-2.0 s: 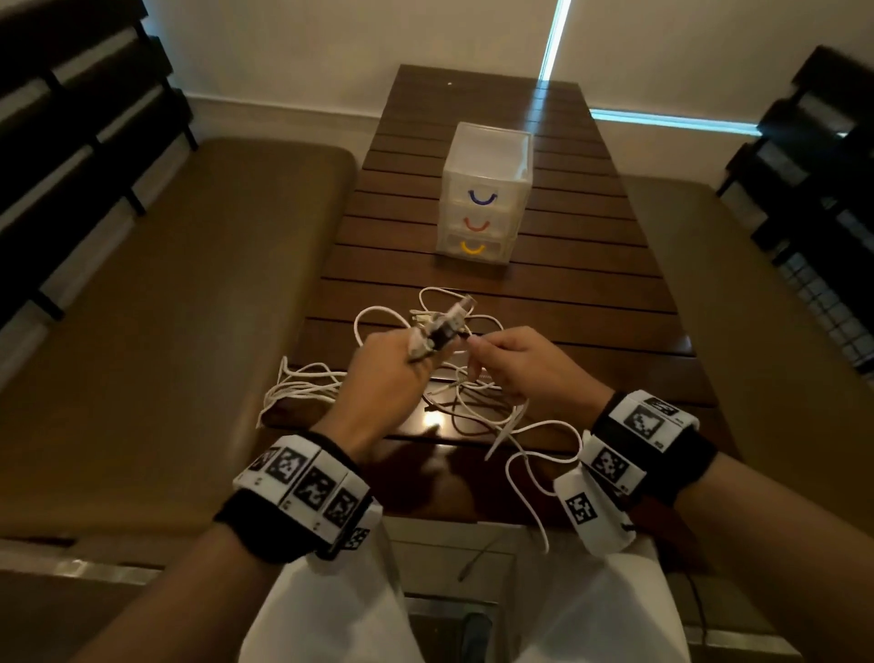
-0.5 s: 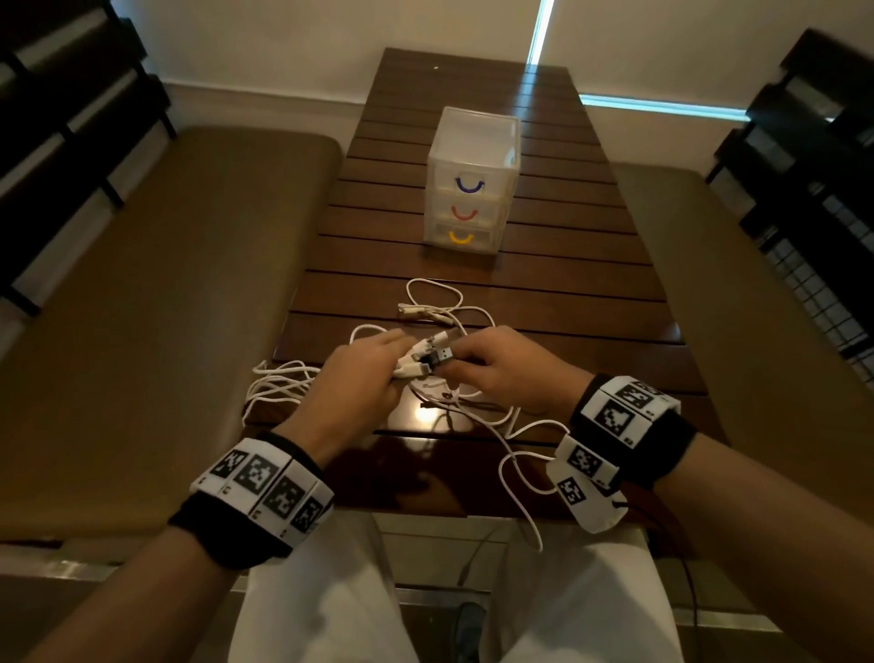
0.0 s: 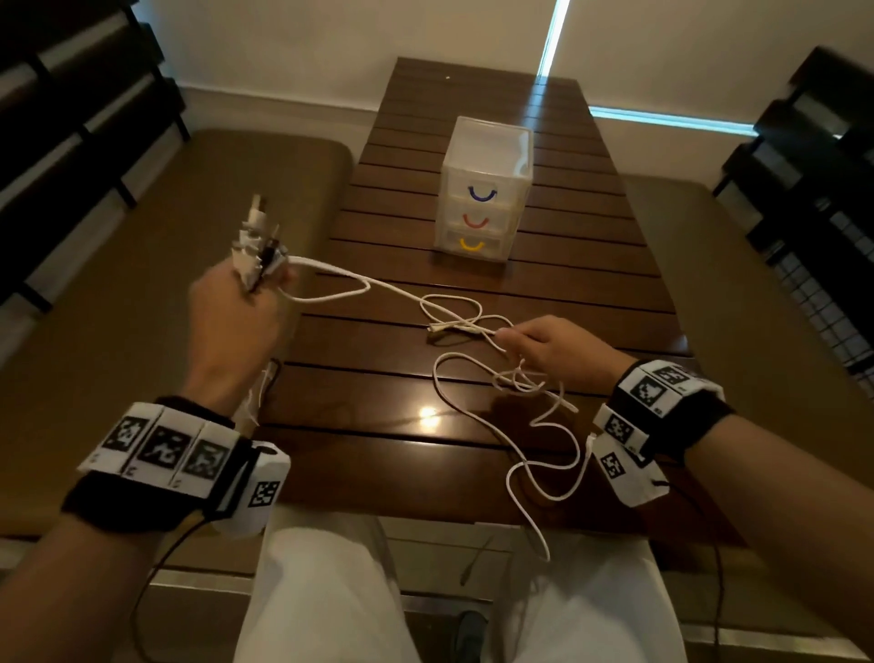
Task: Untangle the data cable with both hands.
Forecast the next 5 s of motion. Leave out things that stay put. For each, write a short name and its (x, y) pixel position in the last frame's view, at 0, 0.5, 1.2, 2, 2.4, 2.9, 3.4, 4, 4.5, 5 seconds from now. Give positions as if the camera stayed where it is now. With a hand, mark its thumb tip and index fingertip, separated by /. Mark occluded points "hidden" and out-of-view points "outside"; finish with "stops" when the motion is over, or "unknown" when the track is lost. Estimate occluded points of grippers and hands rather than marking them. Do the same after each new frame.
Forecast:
bundle of data cables: (255, 262) (167, 272) (321, 314) (458, 333) (476, 403) (488, 442) (450, 366) (179, 277) (168, 346) (213, 306)
left hand: (284, 260)/(298, 274) (193, 264)/(205, 255) (330, 327)/(358, 312) (460, 350)/(463, 353) (478, 411)/(468, 418) (474, 448)/(508, 417) (453, 375)/(462, 371) (198, 279)/(221, 286) (192, 345)/(206, 360) (238, 295)/(261, 331)
right hand: (494, 332)/(516, 365) (514, 328)/(526, 358) (521, 256)/(513, 284) (533, 335)/(520, 347) (564, 440)/(567, 407) (517, 438)/(513, 438) (548, 236)/(558, 234) (274, 270)/(273, 254) (351, 353)/(345, 346) (419, 372)/(408, 373)

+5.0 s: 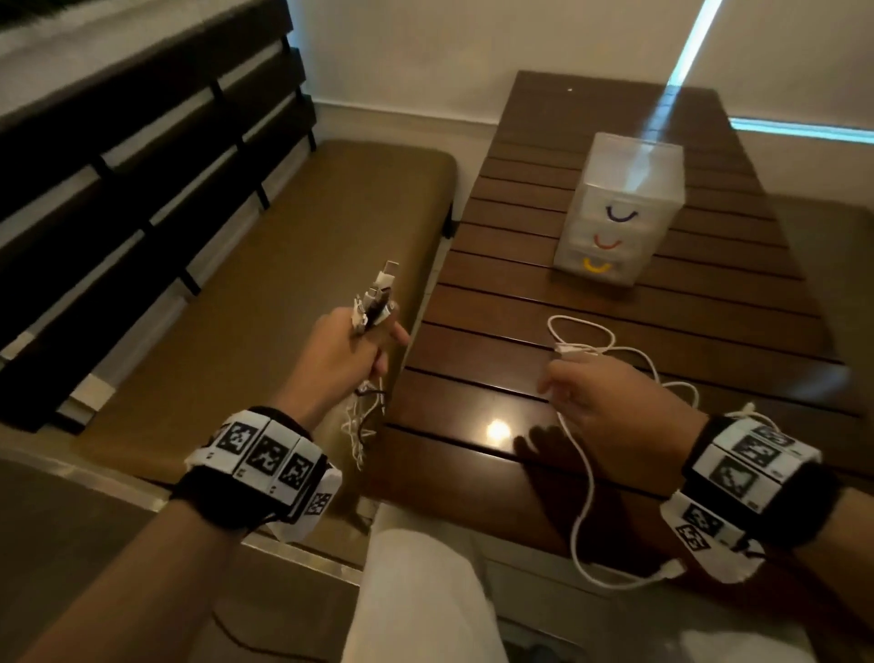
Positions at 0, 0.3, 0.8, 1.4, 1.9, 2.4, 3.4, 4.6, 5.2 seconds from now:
bundle of data cables: (371, 312) (533, 351) (591, 402) (579, 396) (501, 343) (500, 343) (583, 416) (498, 330) (307, 319)
white data cable: (580, 458) (581, 459) (611, 431) (618, 403) (599, 391) (606, 395) (618, 408) (561, 358) (371, 379)
left hand: (395, 304)/(409, 339) (565, 348)/(560, 408) (626, 394)/(635, 426) (611, 392)/(617, 440) (530, 323)/(566, 336) (533, 325)/(562, 353) (611, 427)/(596, 433) (505, 337)/(517, 357) (324, 318)/(336, 336)
right hand: (551, 397)/(538, 396) (617, 520)/(569, 500) (612, 467)/(617, 476) (618, 424)/(610, 374) (623, 363)/(610, 379) (534, 421)/(520, 382) (611, 429)/(597, 416) (592, 391)/(593, 415) (477, 429)/(470, 435)

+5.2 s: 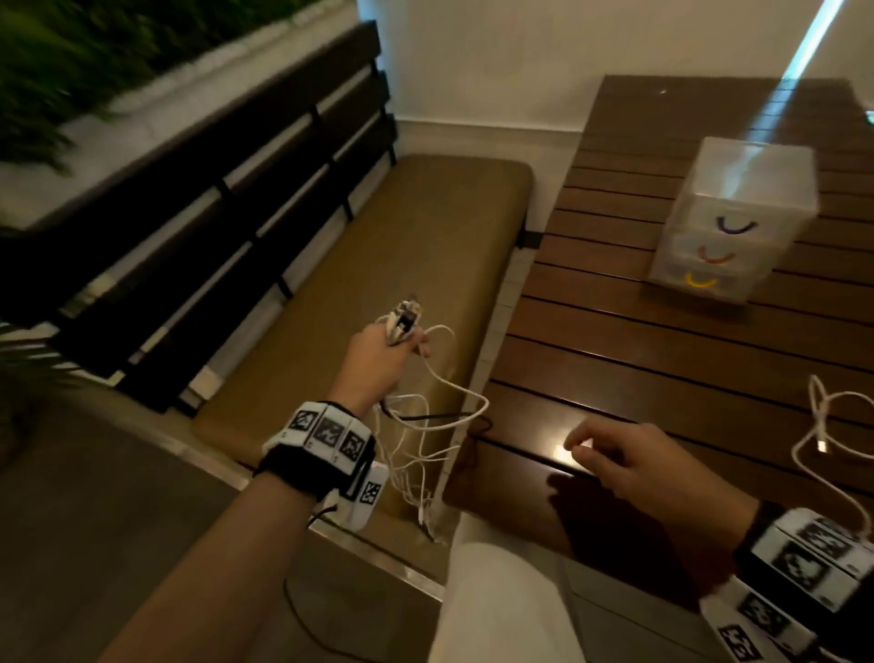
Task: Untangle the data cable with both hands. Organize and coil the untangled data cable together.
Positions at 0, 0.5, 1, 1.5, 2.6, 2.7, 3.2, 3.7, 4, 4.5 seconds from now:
bundle of data cables: (402, 328) (408, 314) (576, 298) (690, 421) (598, 331) (596, 323) (520, 327) (462, 332) (434, 338) (454, 346)
white data cable: (826, 437) (826, 437) (826, 518) (792, 497) (651, 376) (606, 383) (547, 465) hidden hidden hidden
left hand: (417, 328)/(427, 345) (425, 308)/(433, 335) (615, 284)/(627, 349) (749, 419)/(728, 472) (638, 316)/(649, 324) (644, 303)/(643, 313) (554, 304)/(551, 277) (511, 317)/(515, 325) (477, 324)/(477, 337) (488, 328)/(458, 295)
right hand: (570, 450)/(562, 455) (607, 449)/(597, 452) (788, 426)/(777, 427) (810, 504)/(831, 519) (668, 327)/(662, 324) (634, 323)/(616, 310) (529, 382)/(511, 308) (477, 379)/(484, 298) (454, 372)/(497, 282) (451, 399)/(455, 313)

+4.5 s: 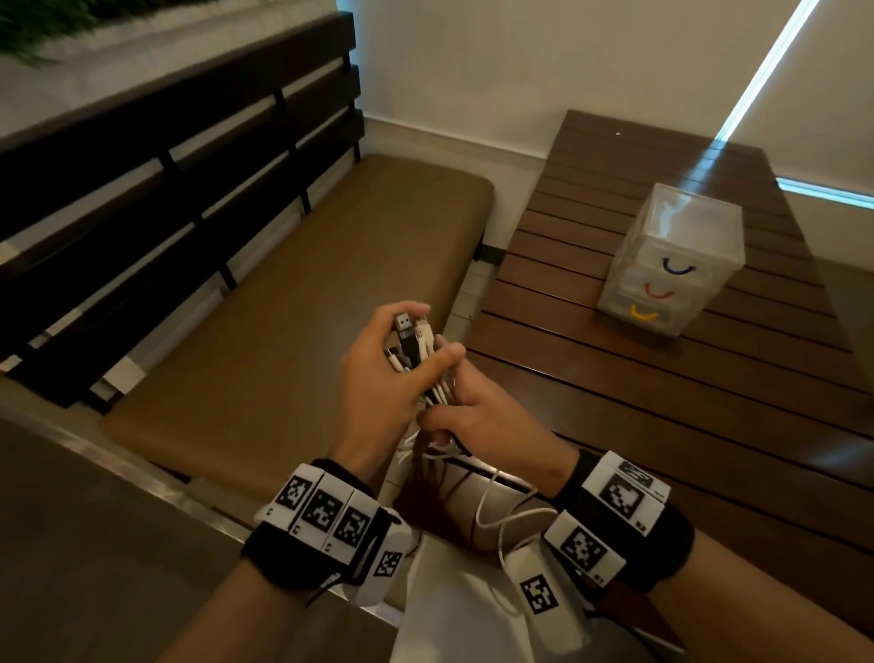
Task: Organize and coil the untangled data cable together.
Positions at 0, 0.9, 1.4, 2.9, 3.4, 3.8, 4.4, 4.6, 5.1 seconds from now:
bundle of data cables: (421, 361) (424, 377) (424, 382) (396, 382) (404, 359) (412, 361) (400, 317) (399, 309) (394, 286)
left hand: (458, 347)/(430, 311) (444, 338)/(439, 338) (425, 320)/(416, 359) (379, 369)/(375, 368) (375, 323)/(388, 325) (420, 314)/(427, 325) (470, 509)/(477, 478) (496, 505)/(516, 487) (367, 429)/(372, 426)
right hand: (414, 416)/(422, 326) (417, 421)/(397, 359) (409, 420)/(412, 424) (384, 418)/(383, 425) (393, 404)/(398, 400) (396, 400)/(399, 399) (367, 307)/(390, 359) (366, 297)/(397, 348) (354, 280)/(396, 310)

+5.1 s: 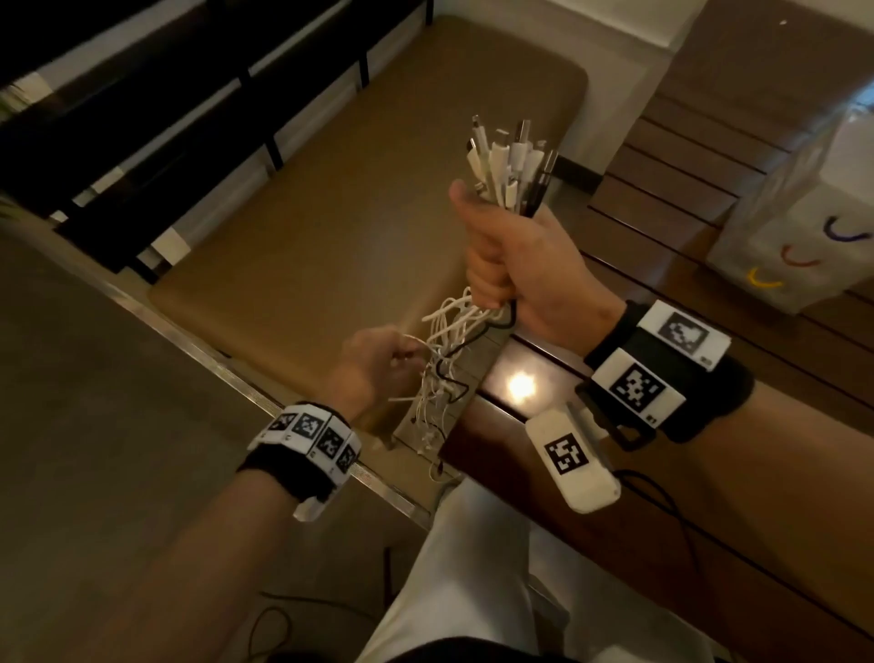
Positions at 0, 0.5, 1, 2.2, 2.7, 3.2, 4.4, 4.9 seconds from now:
bundle of data cables: (505, 212) (475, 179) (402, 274) (214, 352) (150, 463) (191, 366) (217, 409) (231, 422)
left hand: (421, 359)/(426, 357) (333, 497)/(323, 495) (440, 369)/(432, 329) (266, 519)/(259, 479) unknown
right hand: (452, 195)/(503, 245) (418, 162)/(466, 216) (338, 269)/(351, 329) (4, 493)/(109, 495) (41, 518)/(95, 509) outside (112, 476)/(181, 459) (153, 437)/(211, 462)

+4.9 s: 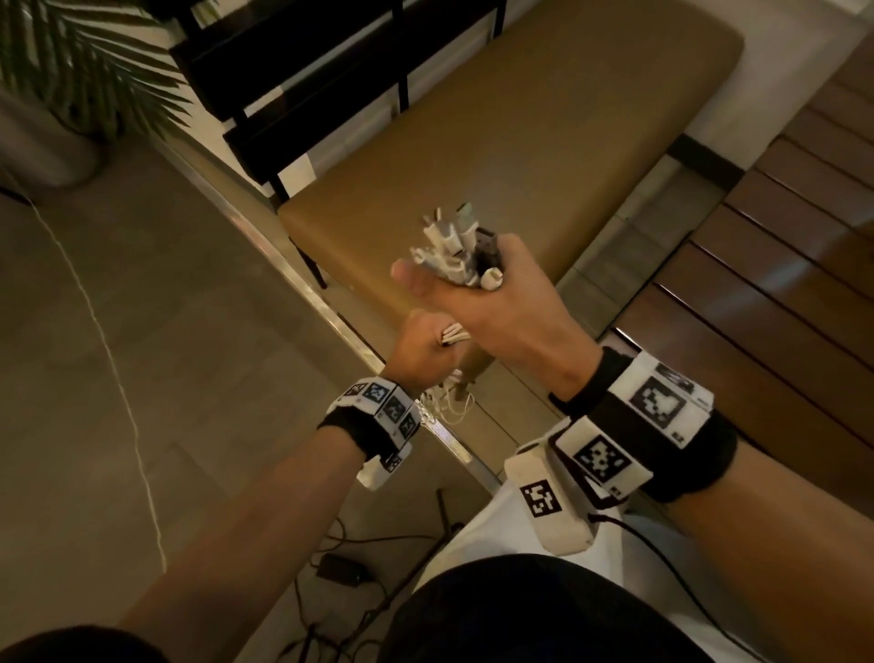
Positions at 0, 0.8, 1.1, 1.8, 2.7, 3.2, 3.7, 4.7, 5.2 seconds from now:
bundle of data cables: (459, 271) (506, 289) (511, 289) (518, 290) (517, 324) (514, 278) (497, 269) (439, 253) (542, 252)
right hand: (394, 270)/(436, 302) (467, 305)/(472, 311) (464, 313)/(468, 311) (471, 304)/(482, 320) (462, 338)/(478, 341) (475, 288)/(482, 322) (457, 248)/(482, 311) (409, 247)/(450, 332) (496, 265)/(510, 275)

